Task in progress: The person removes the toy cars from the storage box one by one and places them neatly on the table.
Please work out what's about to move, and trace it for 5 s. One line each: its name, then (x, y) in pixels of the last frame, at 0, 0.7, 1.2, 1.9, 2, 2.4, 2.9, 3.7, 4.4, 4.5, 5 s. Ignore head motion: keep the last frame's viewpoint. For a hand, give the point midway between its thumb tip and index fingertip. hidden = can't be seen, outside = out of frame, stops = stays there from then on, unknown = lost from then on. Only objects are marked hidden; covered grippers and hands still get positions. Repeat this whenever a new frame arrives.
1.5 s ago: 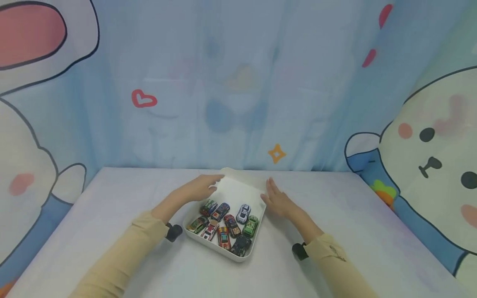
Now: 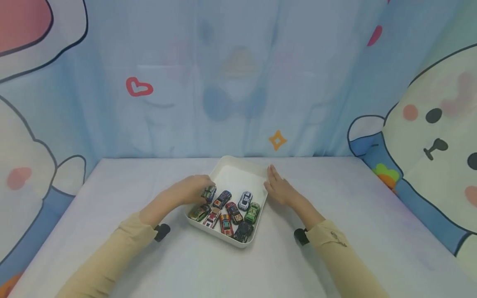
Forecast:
silver, green and blue toy car: (209, 194) (196, 223) (193, 252) stops
left hand: (224, 193) (213, 221) (209, 247) (209, 247) (209, 247) (210, 241) (219, 201) (217, 210) (220, 208) (221, 208) (225, 213)

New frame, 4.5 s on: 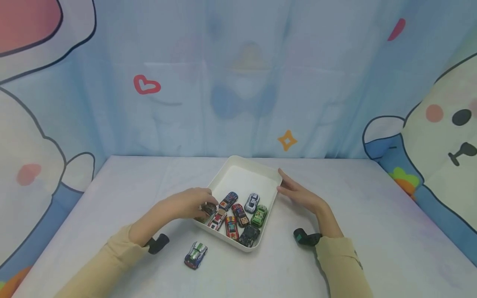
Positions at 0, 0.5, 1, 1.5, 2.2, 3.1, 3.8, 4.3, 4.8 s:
olive green and gold toy car: (208, 209) (213, 215) (210, 211) (184, 238) (179, 244) stops
left hand: (226, 210) (230, 216) (226, 211) (200, 229) (198, 234) (222, 202) (246, 195) stops

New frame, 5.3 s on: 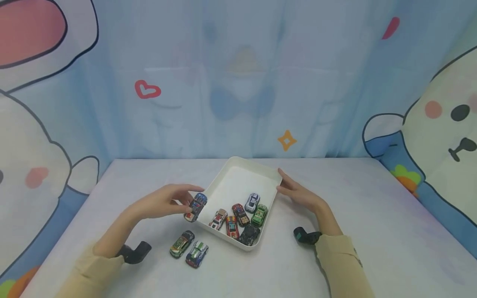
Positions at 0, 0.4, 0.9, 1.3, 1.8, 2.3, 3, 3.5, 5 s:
dark blue and orange toy car: (196, 207) (170, 223) (171, 229) stops
orange and red toy car: (232, 227) (232, 227) (232, 227) (232, 227) (232, 227) (232, 227) (234, 225) (236, 224) (163, 221)
left hand: (213, 199) (188, 215) (189, 221) (187, 224) (187, 219) (241, 208) (248, 221) (252, 226) (181, 213)

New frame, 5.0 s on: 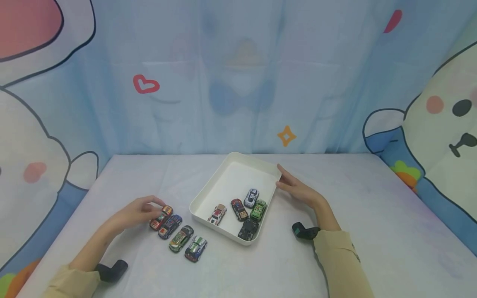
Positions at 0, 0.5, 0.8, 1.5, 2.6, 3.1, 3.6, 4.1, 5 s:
dark red and black toy car: (239, 209) (239, 209) (239, 209) (239, 209) (240, 212) (248, 204) (246, 204) (206, 180) (151, 210)
left hand: (180, 209) (179, 211) (178, 203) (245, 185) (251, 204) (263, 205) (261, 202) (221, 176) (168, 204)

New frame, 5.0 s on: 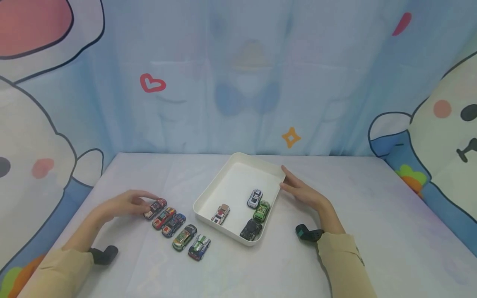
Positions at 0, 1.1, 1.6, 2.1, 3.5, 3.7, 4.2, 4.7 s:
white and blue toy car: (255, 199) (255, 199) (255, 199) (255, 199) (256, 203) (252, 201) (192, 193) (145, 197)
left hand: (172, 203) (166, 208) (168, 195) (254, 171) (271, 201) (268, 199) (208, 188) (162, 192)

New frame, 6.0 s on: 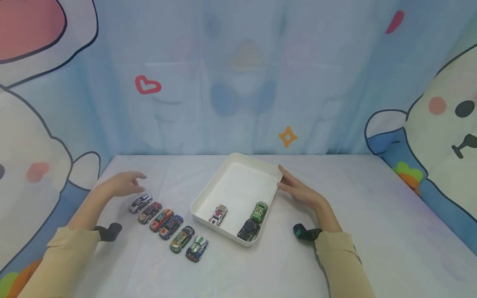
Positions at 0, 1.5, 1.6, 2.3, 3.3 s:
bright green toy car: (259, 212) (259, 213) (259, 213) (260, 211) (225, 254)

